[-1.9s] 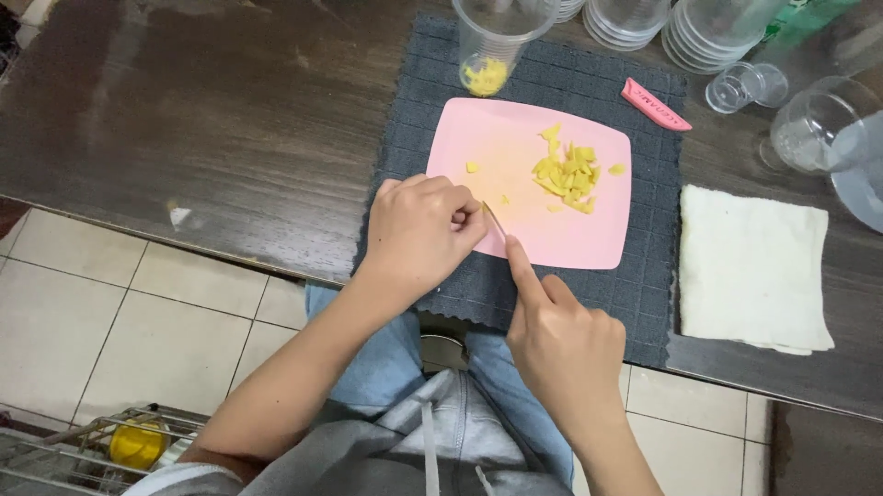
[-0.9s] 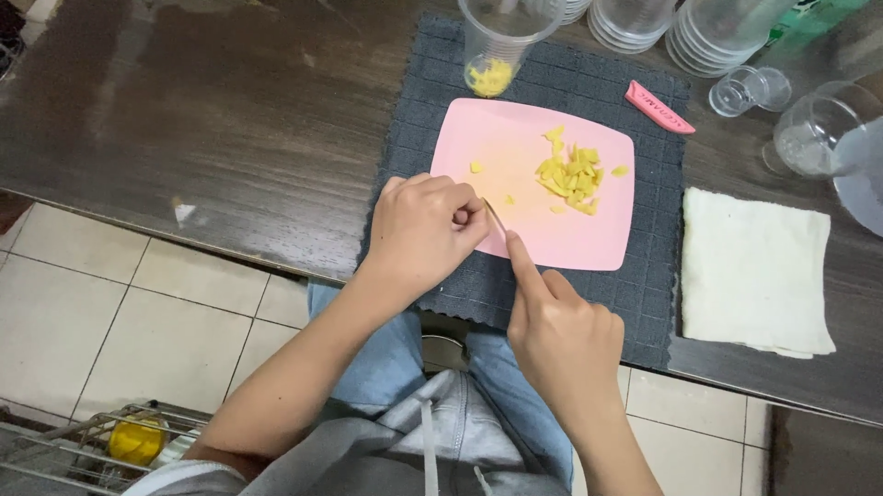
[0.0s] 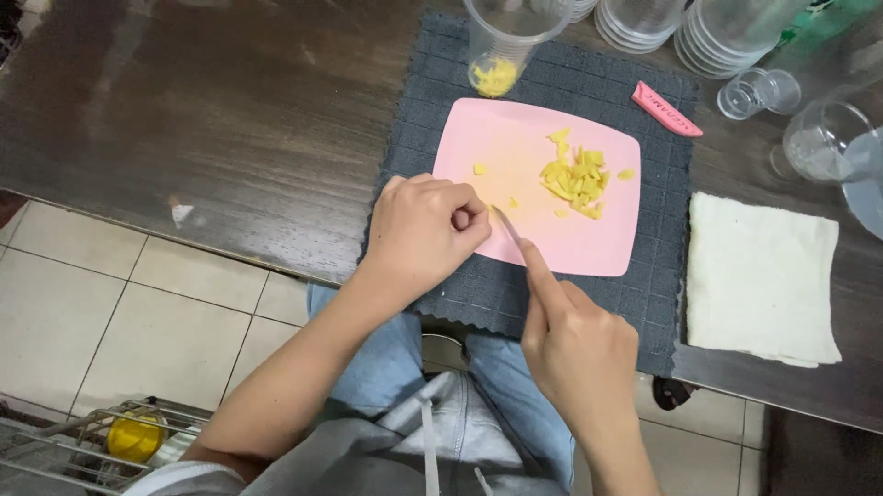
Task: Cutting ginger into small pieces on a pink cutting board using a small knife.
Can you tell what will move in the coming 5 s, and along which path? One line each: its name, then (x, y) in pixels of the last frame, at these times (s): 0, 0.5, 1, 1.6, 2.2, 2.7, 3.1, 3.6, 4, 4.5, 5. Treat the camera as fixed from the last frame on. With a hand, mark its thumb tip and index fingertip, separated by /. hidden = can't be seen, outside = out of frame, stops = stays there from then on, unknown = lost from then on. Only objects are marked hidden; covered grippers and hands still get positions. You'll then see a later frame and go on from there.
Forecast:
small knife with pink handle: (520, 244) (511, 240) (526, 251) (513, 241) (508, 234) (524, 242) (525, 236) (500, 228) (514, 249) (518, 238) (512, 243)
right hand: (545, 295)/(526, 243) (534, 290)/(516, 241) (545, 298)/(530, 250) (532, 291)/(517, 240) (526, 283)/(509, 229) (543, 291)/(527, 239) (542, 290)/(532, 238) (519, 279)/(504, 227) (540, 300)/(520, 248) (537, 290)/(523, 237) (525, 285)/(512, 237)

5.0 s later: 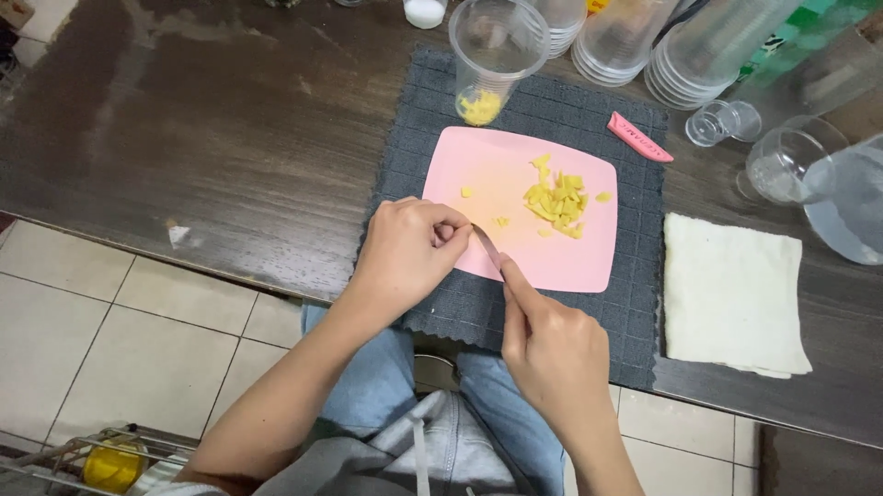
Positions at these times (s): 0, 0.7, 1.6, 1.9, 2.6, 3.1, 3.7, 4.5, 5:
small knife with pink handle: (498, 262) (497, 263) (491, 256) (500, 270) (503, 261) (501, 271) (500, 272) (501, 264) (519, 279)
small ginger slice: (470, 229) (470, 230) (469, 226) (471, 234) (474, 225) (471, 227) (470, 228) (471, 222) (500, 222)
left hand: (459, 228)/(456, 246) (456, 228)/(448, 250) (455, 229)/(444, 252) (453, 230)/(456, 249) (454, 229)/(453, 250) (456, 228)/(446, 252) (455, 229)/(448, 251) (454, 230)/(472, 229) (455, 212)/(466, 194)
right hand: (512, 301)/(498, 256) (515, 307)/(495, 255) (503, 295)/(490, 250) (521, 310)/(502, 266) (514, 296)/(506, 256) (511, 300)/(503, 259) (512, 304)/(503, 264) (512, 296)/(507, 259) (531, 291)/(517, 265)

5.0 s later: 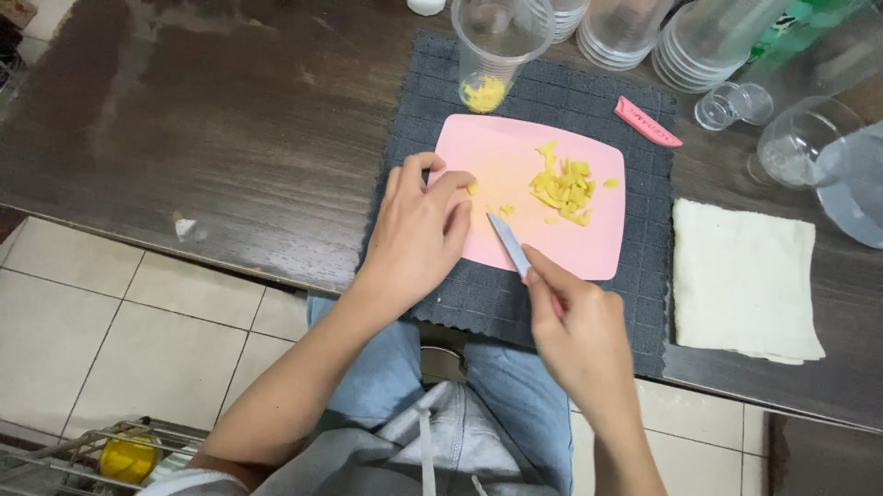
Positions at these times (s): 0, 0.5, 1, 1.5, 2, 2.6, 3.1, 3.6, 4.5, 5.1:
small knife with pink handle: (524, 267) (524, 259) (522, 257) (518, 258) (507, 255) (496, 243) (514, 258) (511, 257) (508, 257) (520, 255)
small ginger slice: (472, 187) (477, 206) (470, 195) (474, 211) (479, 213) (478, 210) (481, 212) stops
left hand: (459, 201)/(470, 183) (461, 210)/(471, 204) (459, 207)/(465, 181) (461, 214)/(469, 208) (471, 216)/(476, 211) (472, 218)/(471, 214) (471, 217)/(478, 222) stops
right hand: (537, 279)/(523, 254) (530, 275)/(525, 248) (527, 278)/(525, 254) (525, 280)/(521, 258) (515, 284)/(513, 253) (513, 284)/(503, 247) (524, 297)/(519, 260) (522, 289)/(518, 253) (526, 296)/(512, 258) (530, 287)/(525, 253)

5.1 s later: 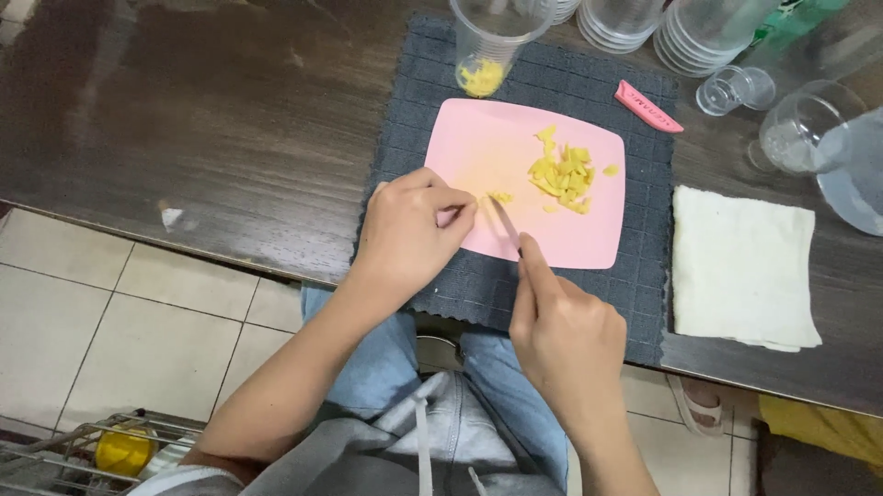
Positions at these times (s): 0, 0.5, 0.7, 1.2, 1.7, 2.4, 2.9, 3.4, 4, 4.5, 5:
small knife with pink handle: (519, 244) (503, 238) (504, 241) (511, 248) (524, 242) (502, 238) (511, 242) (509, 236) (506, 229) (522, 246) (544, 242)
left hand: (469, 203)/(474, 211) (463, 203)/(468, 204) (468, 213)/(467, 214) (470, 220)/(464, 214) (467, 217)/(464, 215) (467, 222)/(470, 215) (467, 214)/(462, 218) (465, 224)/(469, 218) (463, 220)/(466, 217) (463, 222)/(468, 218) (472, 227)/(482, 221)
right hand: (528, 276)/(524, 241) (523, 278)/(510, 239) (524, 276)/(511, 238) (525, 278)/(516, 248) (535, 268)/(531, 236) (525, 268)/(514, 234) (521, 269)/(515, 236) (523, 254)/(515, 230) (529, 263)/(514, 232) (550, 276)/(532, 244) (552, 268)/(549, 241)

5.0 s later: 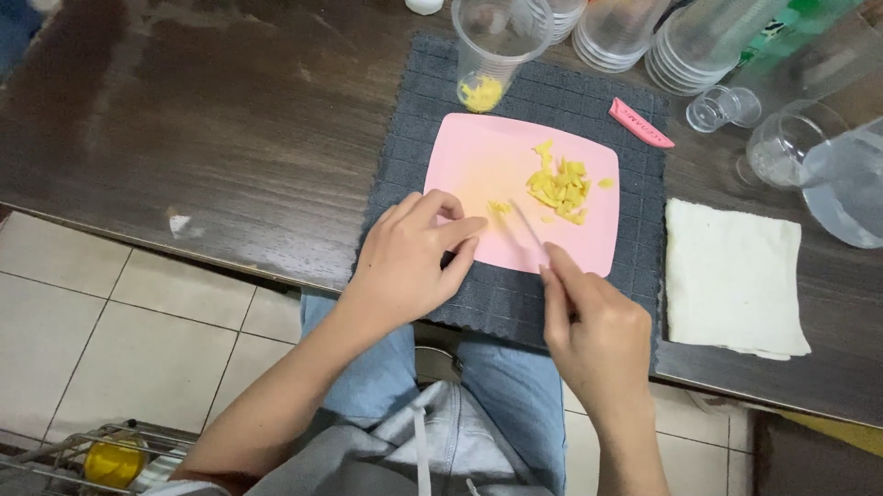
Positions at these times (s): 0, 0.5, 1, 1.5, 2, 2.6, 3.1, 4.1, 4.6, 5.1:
small knife with pink handle: (542, 252) (541, 244) (535, 253) (522, 268) (519, 269) (527, 280) (528, 281) (538, 280) (590, 199) (539, 84)
clear plastic cup with minced ginger: (493, 52) (493, 52) (493, 52) (493, 52) (493, 52) (493, 52) (493, 52) (493, 52) (493, 52) (514, 48)
small ginger slice: (491, 216) (490, 212) (487, 218) (485, 221) (491, 229) (494, 239) (496, 240) (507, 233) (572, 124) (553, 99)
left hand: (473, 237)/(482, 232) (466, 238)/(479, 205) (470, 236)/(478, 205) (473, 227)/(472, 214) (472, 222)/(477, 219) (470, 224)/(473, 221) (476, 223)/(487, 223) (481, 224)/(492, 226) (506, 142)/(459, 29) (539, 90)/outside
right hand: (550, 277)/(547, 251) (543, 256)/(548, 242) (544, 265)/(544, 245) (525, 281)/(525, 260) (529, 284)/(525, 261) (534, 300)/(529, 271) (535, 300)/(530, 272) (543, 299)/(541, 270) (592, 214)/(603, 185) (589, 130)/(547, 87)

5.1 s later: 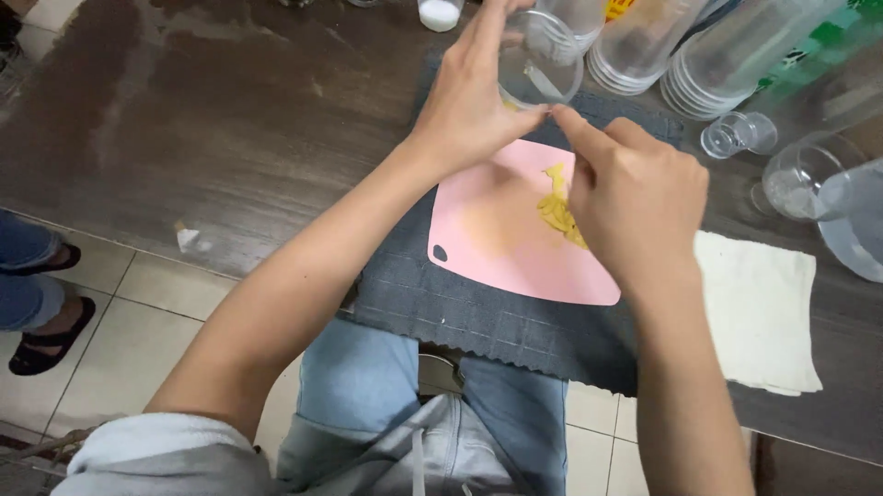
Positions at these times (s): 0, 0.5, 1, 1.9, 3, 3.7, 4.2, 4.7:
small knife with pink handle: (555, 107) (646, 113) (620, 165) (633, 247) (618, 246) (519, 272) (522, 279) (525, 296)
clear plastic cup with minced ginger: (530, 69) (530, 67) (521, 64) (509, 76) stops
small ginger slice: (569, 123) (553, 99) (547, 90) hidden hidden hidden hidden hidden
thin ginger strip: hidden hidden hidden (552, 214) (496, 216) stops
left hand: (553, 111)/outside (552, 113)/outside (546, 109)/outside (542, 226)/(545, 215) (481, 220)/(460, 215) (464, 230)/(461, 227) (451, 224)/(467, 212) (466, 234)/(459, 234)
right hand: (604, 155)/(562, 110) (651, 124)/(652, 94) (637, 166)/(628, 136) (638, 259)/(649, 242) (621, 259)/(627, 235) (528, 294)/(522, 259) (527, 298)/(524, 262) (529, 315)/(523, 285)

